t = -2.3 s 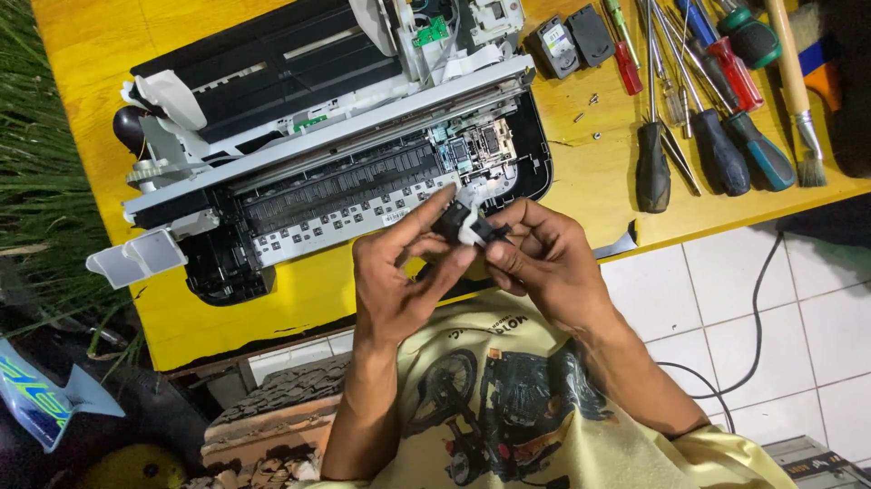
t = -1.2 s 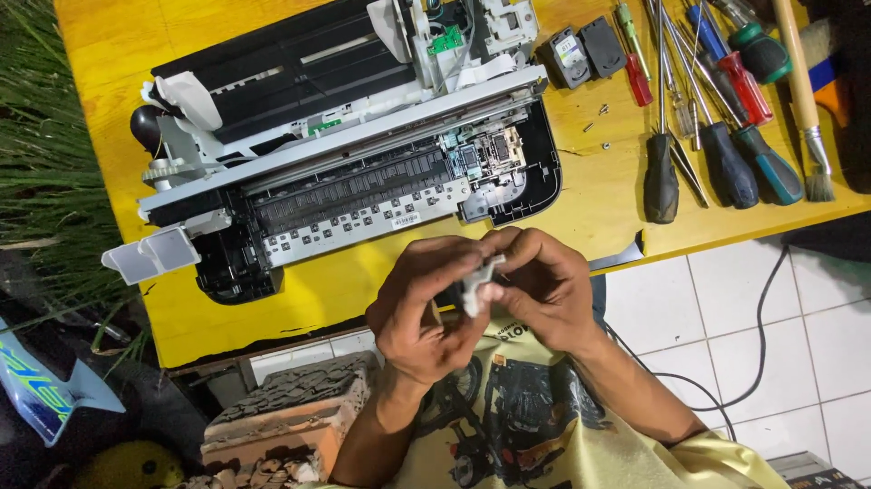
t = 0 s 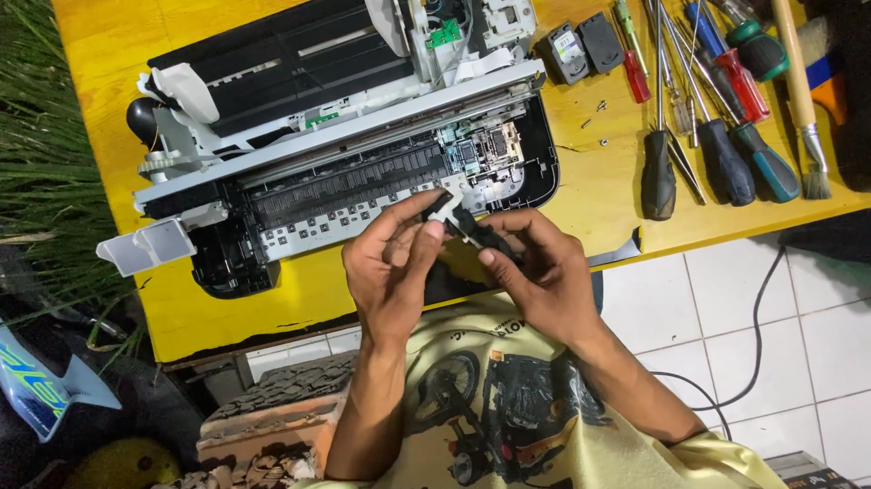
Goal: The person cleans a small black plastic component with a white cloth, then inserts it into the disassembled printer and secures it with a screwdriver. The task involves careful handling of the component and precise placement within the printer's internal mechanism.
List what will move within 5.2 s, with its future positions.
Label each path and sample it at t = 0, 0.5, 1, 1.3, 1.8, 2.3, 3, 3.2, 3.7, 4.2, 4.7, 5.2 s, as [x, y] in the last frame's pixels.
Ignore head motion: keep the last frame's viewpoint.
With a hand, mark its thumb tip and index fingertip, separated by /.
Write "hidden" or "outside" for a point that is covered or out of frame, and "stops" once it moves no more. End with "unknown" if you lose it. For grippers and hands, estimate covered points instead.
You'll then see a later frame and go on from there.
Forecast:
black plastic component with white lever: [470, 227] [467, 212] [463, 211] [465, 212] [466, 214] [469, 210] [466, 222] [449, 236] [508, 354] [531, 270] [539, 208] [518, 182]
left hand: [434, 232]/[435, 200] [430, 218]/[425, 200] [428, 220]/[425, 204] [431, 220]/[429, 206] [432, 214]/[428, 201] [434, 214]/[433, 203] [457, 257]/[422, 196] [462, 267]/[419, 208] [518, 373]/[488, 288] [519, 289]/[516, 247] [486, 227]/[488, 198] [460, 204]/[463, 181]
right hand: [481, 251]/[482, 223] [486, 243]/[487, 198] [487, 239]/[480, 203] [493, 239]/[486, 211] [494, 241]/[489, 204] [496, 238]/[493, 194] [474, 263]/[478, 225] [459, 292]/[463, 243] [557, 342]/[548, 345] [537, 292]/[534, 249] [555, 212]/[570, 184] [549, 180]/[555, 155]

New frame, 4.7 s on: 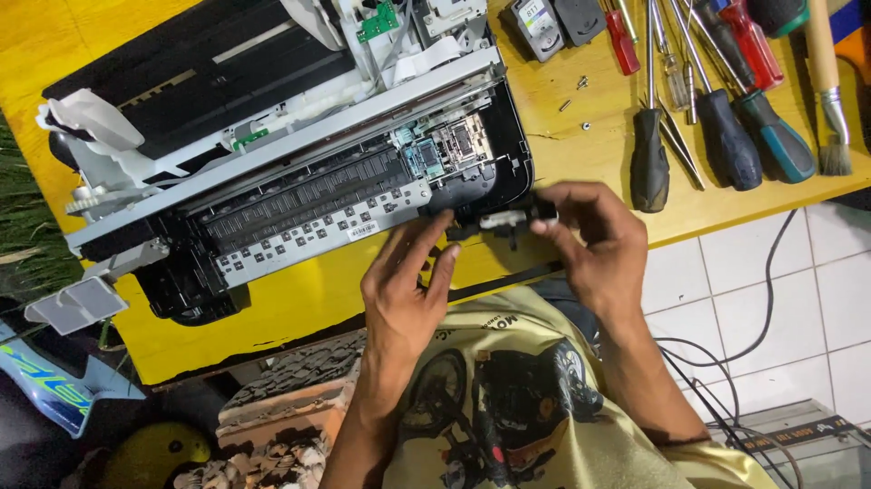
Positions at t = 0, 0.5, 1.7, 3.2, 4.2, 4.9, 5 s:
black plastic component with white lever: [506, 219] [484, 186] [487, 180] [485, 223] [462, 189] [460, 177] [465, 174]
left hand: [448, 245]/[446, 215] [418, 221]/[416, 198] [423, 232]/[421, 200] [443, 249]/[465, 239] [422, 222]/[419, 202] [419, 204]/[422, 199] [393, 197]/[398, 191]
right hand: [525, 222]/[539, 190] [518, 182]/[523, 154] [521, 181]/[539, 131] [515, 212]/[511, 206] [494, 179]/[495, 174] [498, 167]/[497, 161] [501, 164]/[497, 154]

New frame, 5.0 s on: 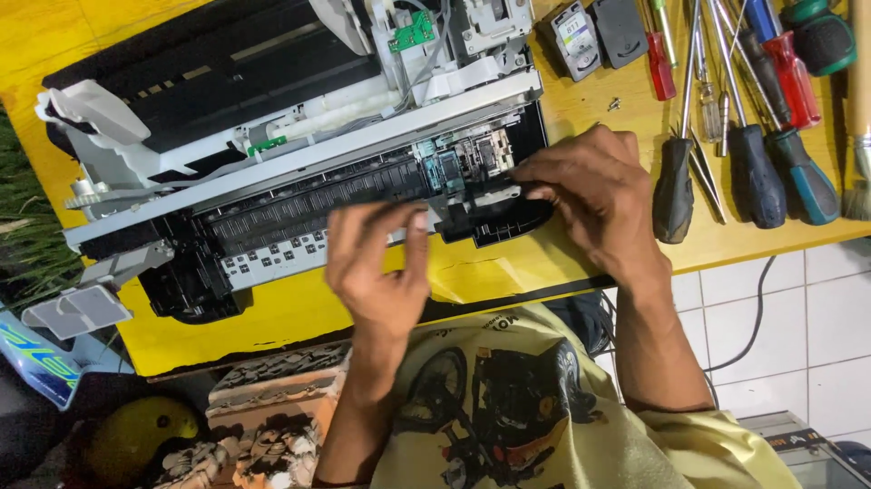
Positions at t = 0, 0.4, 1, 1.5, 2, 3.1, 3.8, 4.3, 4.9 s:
black plastic component with white lever: [487, 196] [518, 197] [529, 209] [534, 206] [493, 232] [479, 218] [475, 231] [477, 219] [478, 215]
left hand: [412, 216]/[417, 209] [407, 223]/[406, 201] [443, 195]/[414, 207] [421, 162]/[440, 185] [463, 199]/[449, 180] [462, 166]/[451, 194] [439, 145]/[447, 169] [438, 147]/[449, 171] [428, 172]/[437, 192]
right hand: [526, 188]/[522, 178] [551, 188]/[545, 171] [565, 208]/[565, 187] [573, 205]/[576, 182] [526, 229]/[531, 221] [506, 198]/[504, 201] [506, 226]/[500, 222] [515, 206]/[503, 210] [541, 198]/[509, 209]

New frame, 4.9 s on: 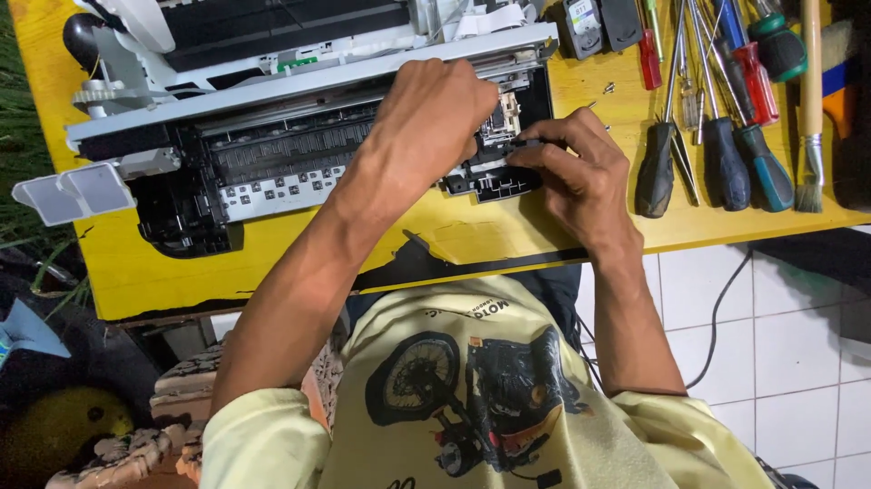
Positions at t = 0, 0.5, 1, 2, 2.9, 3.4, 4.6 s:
left hand: [445, 117]/[455, 129] [455, 181]/[450, 160] [456, 176]/[458, 165] [459, 175]/[456, 177] [456, 174]/[455, 178] [456, 172]/[457, 175] [463, 149]/[466, 150]

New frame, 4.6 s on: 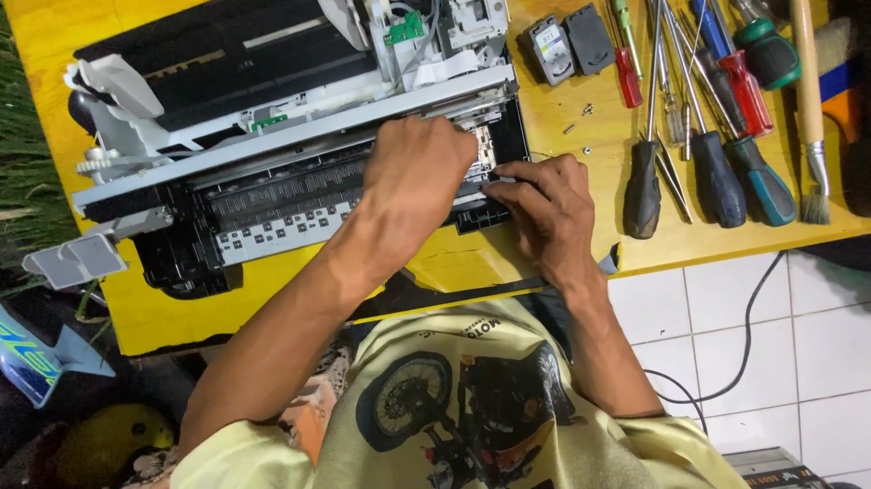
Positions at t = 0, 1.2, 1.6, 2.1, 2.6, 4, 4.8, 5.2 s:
black plastic component with white lever: [471, 196] [470, 197] [469, 194] [473, 192] [467, 191] [470, 190] [490, 178] [496, 177]
left hand: [436, 181]/[438, 183] [498, 159]/[488, 149] [492, 143]/[484, 139] [488, 135]/[495, 113] [487, 136]/[483, 145] [439, 217]/[434, 210] [469, 193]/[466, 184] [461, 190]/[470, 190]
right hand: [498, 190]/[488, 192] [490, 189]/[482, 175] [492, 185]/[482, 176] [493, 177]/[480, 171] [549, 216]/[473, 182] [512, 182]/[511, 167] [509, 192]/[524, 163] [515, 183]/[531, 160]

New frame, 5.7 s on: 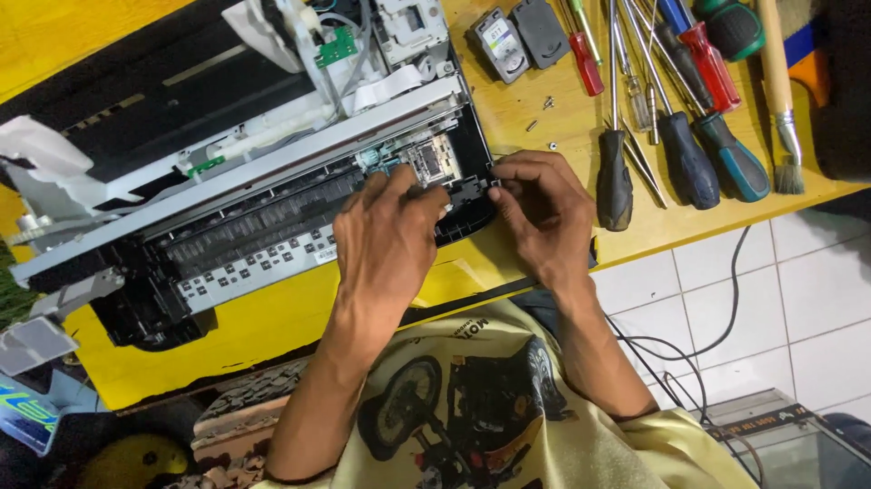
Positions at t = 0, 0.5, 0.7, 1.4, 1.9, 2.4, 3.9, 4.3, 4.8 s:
black plastic component with white lever: [464, 193] [435, 207] [436, 205] [444, 208] [437, 205] stops
black-handled screwdriver: [612, 153] [612, 153] [612, 153] [612, 153] [612, 153] [612, 153] [612, 153] [619, 153] [694, 167]
small silver screw: [553, 145] hidden hidden hidden hidden hidden hidden hidden [578, 213]
left hand: [432, 206]/[443, 205] [363, 246]/[362, 227] [387, 229]/[385, 215] [415, 225]/[416, 220] [387, 227]/[383, 200] [409, 216]/[413, 206] [565, 150]/[561, 158] [572, 195]/[581, 195] [572, 216]/[575, 205]
right hand: [488, 188]/[497, 170] [464, 189]/[465, 181] [466, 195]/[464, 179] [469, 193]/[462, 188] [459, 175]/[462, 157] [453, 164]/[454, 160] [616, 194]/[638, 183] [605, 189]/[643, 177] [695, 211]/[735, 201]

